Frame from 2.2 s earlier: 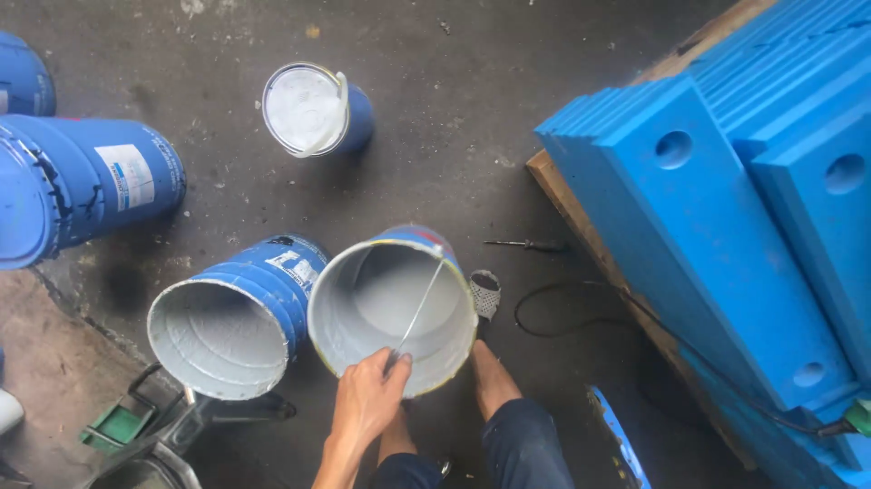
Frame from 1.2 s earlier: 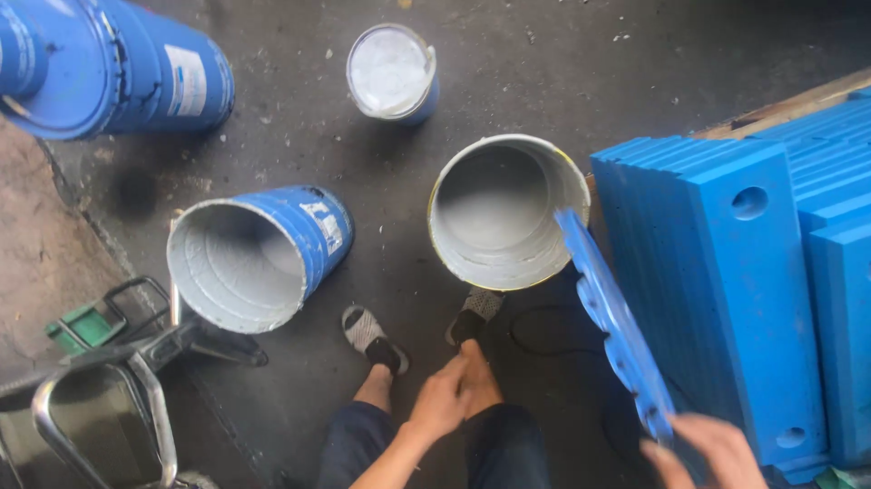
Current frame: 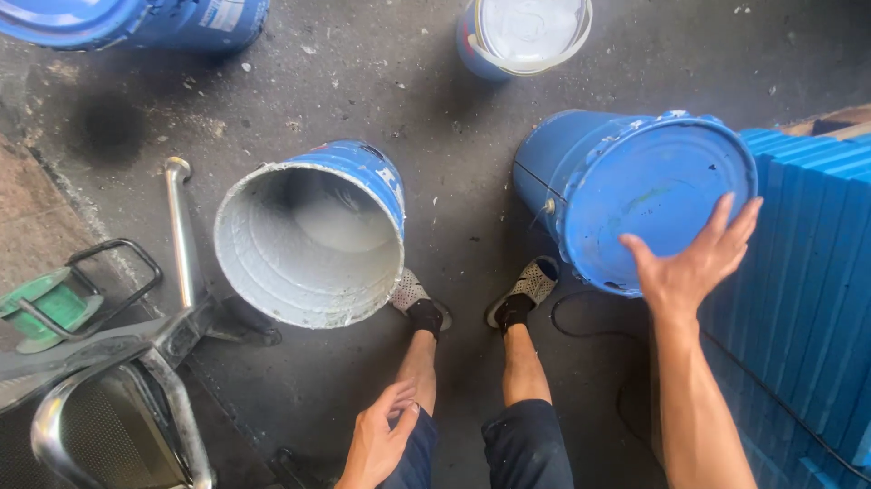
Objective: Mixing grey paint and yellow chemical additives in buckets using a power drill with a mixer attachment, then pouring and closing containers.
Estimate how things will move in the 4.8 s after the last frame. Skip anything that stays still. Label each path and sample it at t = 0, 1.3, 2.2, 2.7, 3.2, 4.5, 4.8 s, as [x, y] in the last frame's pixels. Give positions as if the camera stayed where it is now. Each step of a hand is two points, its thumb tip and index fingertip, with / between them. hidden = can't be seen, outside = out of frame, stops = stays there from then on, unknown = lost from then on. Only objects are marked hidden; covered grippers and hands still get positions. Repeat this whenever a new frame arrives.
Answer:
large blue bucket lid: [660, 204] [639, 221] stops
small blue can with white handle: [517, 34] [517, 34] [479, 202] [469, 293] [462, 297] [457, 262] [457, 260]
round white and gold can lid: [532, 26] [532, 26] [502, 204] [480, 306] [466, 305] [457, 273] [456, 286]
left hand: [413, 406]/[410, 381] [390, 420]/[382, 395] [406, 450]/[403, 426] [410, 421]/[408, 399] [422, 321]/[418, 309] [412, 257]/[416, 255] [415, 259]/[418, 256]
right hand: [619, 238]/[717, 196] [565, 141]/[572, 101] [509, 229]/[514, 214] [477, 333]/[483, 327] [481, 340]/[476, 334] [430, 258]/[431, 256] [436, 271]/[434, 268]

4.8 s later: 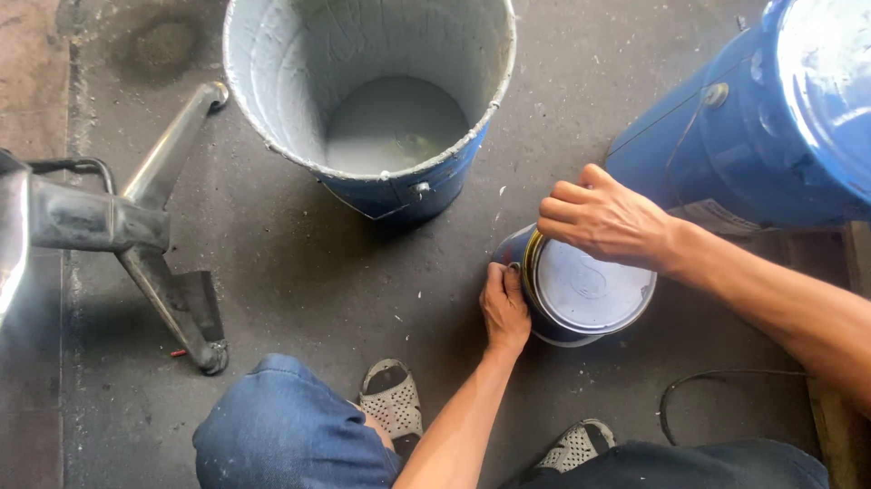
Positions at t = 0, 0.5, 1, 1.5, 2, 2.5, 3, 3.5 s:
small blue can with white handle: [578, 281] [573, 287] [548, 280] [617, 266] [599, 254] [651, 267] [689, 121] [681, 58]
round white and gold can lid: [592, 278] [653, 296] [724, 314] [685, 332] stops
left hand: [511, 265]/[511, 278] [509, 278]/[508, 294] [478, 299]/[480, 304] [596, 326]/[582, 315] [613, 299]/[600, 286] [791, 252]/[747, 252] outside outside
right hand: [562, 235]/[559, 226] [703, 272]/[685, 267] [760, 333]/[762, 337] [656, 411]/[664, 405] [690, 340]/[691, 331] [683, 324]/[668, 319] [734, 177]/[701, 171] [843, 52]/[780, 98]

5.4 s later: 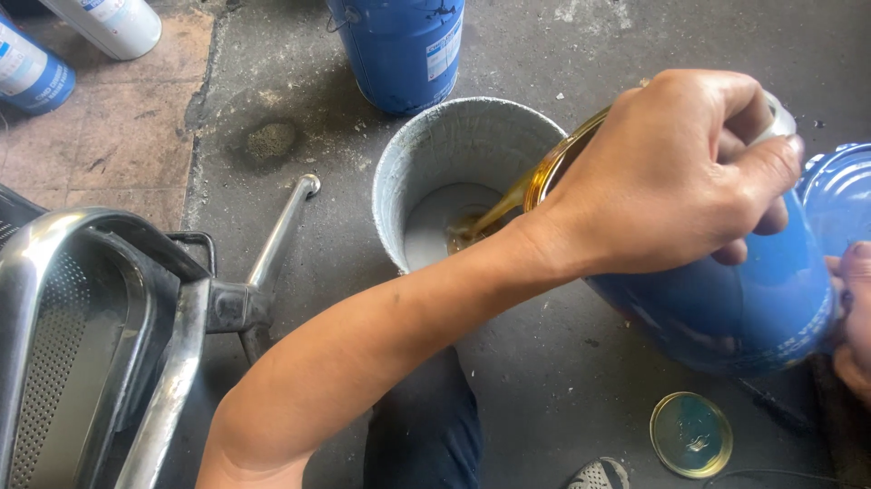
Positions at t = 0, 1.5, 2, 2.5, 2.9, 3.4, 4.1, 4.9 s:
small blue can with white handle: [701, 265] [671, 272] [674, 316] [680, 398] [749, 444] [680, 428] [656, 366] outside
left hand: [796, 144]/[781, 164] [838, 230]/[813, 277] [869, 316]/[825, 332] outside/[849, 447] outside outside outside/[862, 279] unknown
right hand: [857, 265]/[813, 272] [696, 329]/[691, 328] [704, 348]/[684, 355] [701, 417]/[683, 408] outside/[740, 452] outside outside outside

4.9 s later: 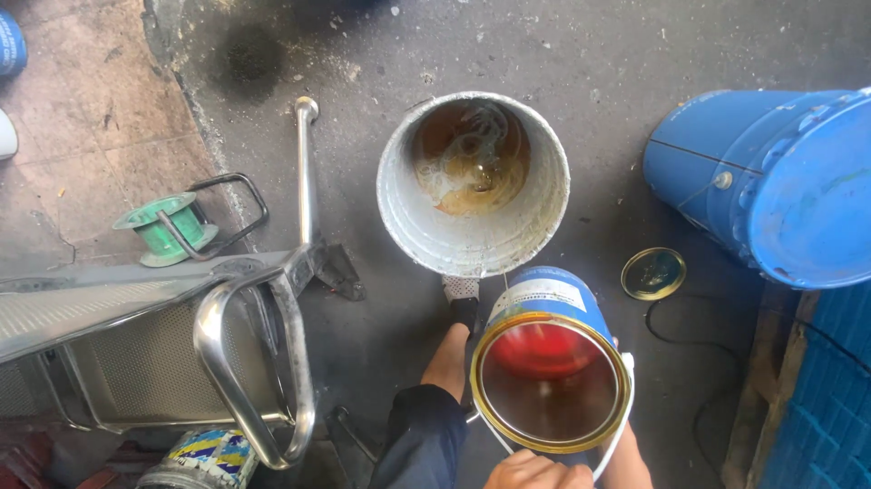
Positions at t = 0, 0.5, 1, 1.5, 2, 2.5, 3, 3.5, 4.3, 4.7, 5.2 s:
small blue can with white handle: [550, 360] [554, 358] [568, 354] [710, 315] [710, 271] [689, 268] [690, 269] [669, 268] [624, 268] [591, 273] [589, 269]
round white and gold can lid: [653, 273] [653, 273] [653, 273] [653, 273] [606, 267] [605, 269] [630, 272] [625, 276] [722, 290] [662, 285] [650, 278]
right hand: [599, 346]/[576, 339] [613, 325]/[567, 317] [610, 330]/[567, 313] [598, 302]/[588, 297] [622, 262]/[621, 256] [618, 267]/[616, 256] [624, 267]/[630, 254] [627, 265]/[621, 258] [678, 328]/[683, 327] [604, 336]/[604, 324] [589, 320]/[589, 301]

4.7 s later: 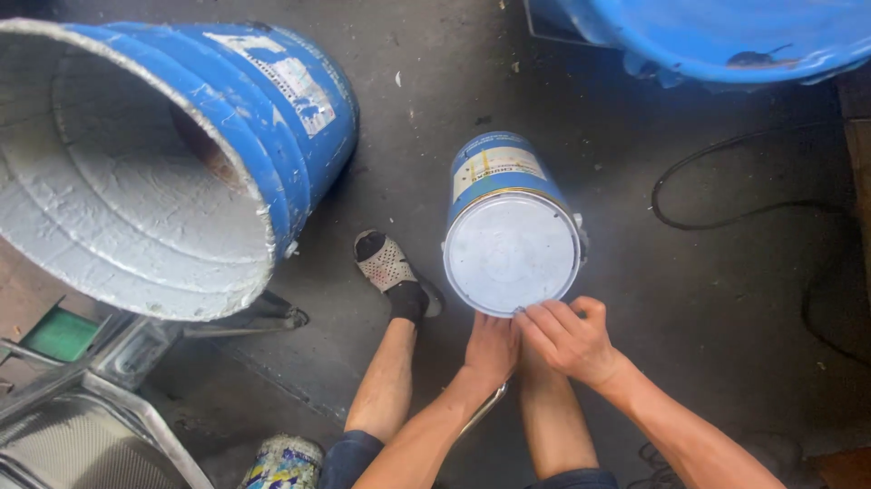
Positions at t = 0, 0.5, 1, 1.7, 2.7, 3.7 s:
small blue can with white handle: [508, 224] [498, 220] [490, 230] [519, 311] [598, 243] [598, 243]
round white and gold can lid: [510, 254] [491, 249] [487, 265] [510, 332] [610, 251] [610, 251]
left hand: [518, 336]/[519, 305] [512, 347]/[515, 307] [514, 356]/[514, 315] [490, 327]/[476, 317] [472, 357]/[474, 337] unknown
right hand: [532, 326]/[519, 312] [506, 306]/[484, 284] [489, 285]/[458, 259] [622, 379]/[614, 353] [660, 462]/[654, 432] unknown

